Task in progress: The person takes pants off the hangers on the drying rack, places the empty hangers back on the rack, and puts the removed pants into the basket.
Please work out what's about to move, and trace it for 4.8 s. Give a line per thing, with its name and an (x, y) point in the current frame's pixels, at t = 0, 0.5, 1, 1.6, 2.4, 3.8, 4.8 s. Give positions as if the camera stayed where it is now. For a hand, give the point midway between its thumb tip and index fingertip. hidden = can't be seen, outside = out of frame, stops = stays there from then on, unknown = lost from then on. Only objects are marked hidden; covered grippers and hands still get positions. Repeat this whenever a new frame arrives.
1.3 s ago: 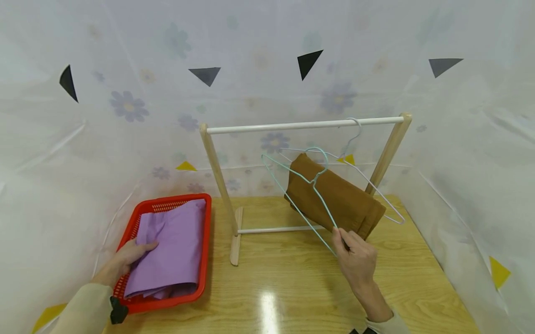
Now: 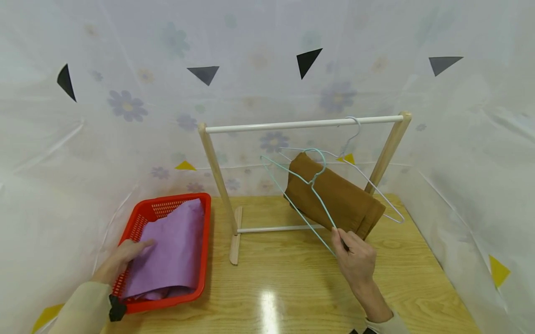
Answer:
purple folded pants: (167, 252) (169, 253) (171, 253) (173, 256) (176, 255) (174, 261) (172, 241)
left hand: (148, 243) (158, 230) (176, 224) (189, 232) (197, 231) (198, 237) (189, 257)

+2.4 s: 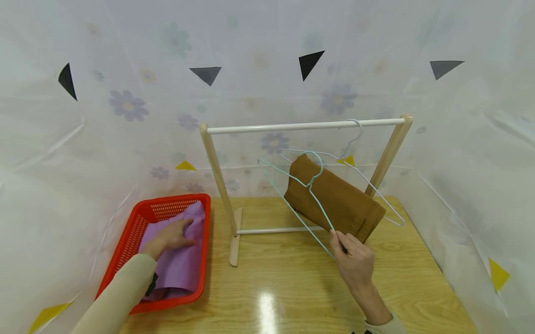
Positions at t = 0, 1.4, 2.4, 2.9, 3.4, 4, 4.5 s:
purple folded pants: (176, 256) (174, 262) (172, 242) (170, 246) (169, 247) (170, 238) (176, 259)
left hand: (197, 232) (198, 238) (189, 258) (193, 266) (193, 268) (193, 253) (199, 232)

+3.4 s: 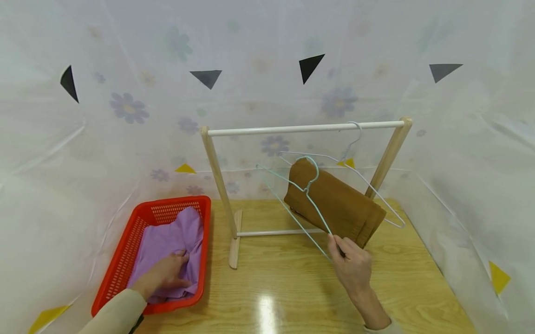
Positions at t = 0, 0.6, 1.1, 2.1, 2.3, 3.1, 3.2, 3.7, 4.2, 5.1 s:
purple folded pants: (169, 249) (170, 240) (176, 261) (177, 260) (176, 261) (161, 245) stops
teal wire hanger: (306, 190) (307, 190) (307, 190) (304, 191) (303, 192) (306, 189) (305, 189) (303, 188) (298, 186) (292, 186)
left hand: (192, 270) (192, 255) (199, 234) (206, 235) (205, 234) (205, 215) (206, 213) (213, 206) (220, 203) (225, 200)
right hand: (333, 240) (334, 240) (334, 240) (332, 241) (331, 240) (333, 240) (333, 239) (331, 239) (329, 237) (322, 236)

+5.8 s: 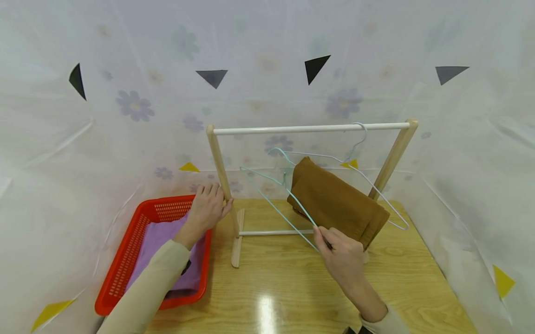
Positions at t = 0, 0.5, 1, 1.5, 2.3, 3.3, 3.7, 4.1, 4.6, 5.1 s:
teal wire hanger: (283, 185) (281, 171) (279, 161) (275, 158) (267, 162) (261, 164) stops
right hand: (317, 232) (316, 218) (314, 207) (309, 201) (301, 204) (292, 206) (296, 205) (312, 206) (341, 203) (368, 193)

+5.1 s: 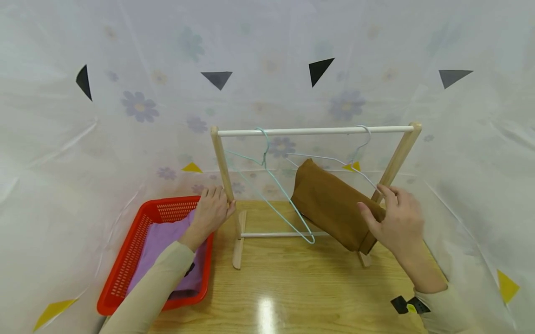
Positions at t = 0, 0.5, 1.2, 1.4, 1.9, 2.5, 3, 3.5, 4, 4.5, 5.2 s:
white wire hanger: (350, 164) (350, 164) (350, 165) (350, 165) (348, 165) (350, 165) (351, 166) (350, 165) (353, 162) (358, 162) (363, 160)
right hand: (372, 195) (381, 193) (381, 196) (381, 197) (377, 200) (383, 201) (385, 202) (384, 202) (387, 200) (393, 203) (400, 205)

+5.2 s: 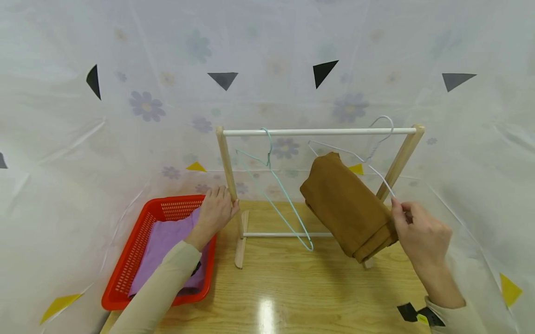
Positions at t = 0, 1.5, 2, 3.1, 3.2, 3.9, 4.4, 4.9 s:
white wire hanger: (365, 161) (366, 181) (365, 184) (357, 187) stops
brown folded pants: (348, 207) (347, 221) (345, 224) (337, 225) stops
left hand: (234, 199) (239, 212) (260, 227) (298, 227) (301, 227) (312, 224) (318, 217) (319, 218)
right hand: (402, 206) (399, 228) (397, 233) (387, 236) (386, 236) stops

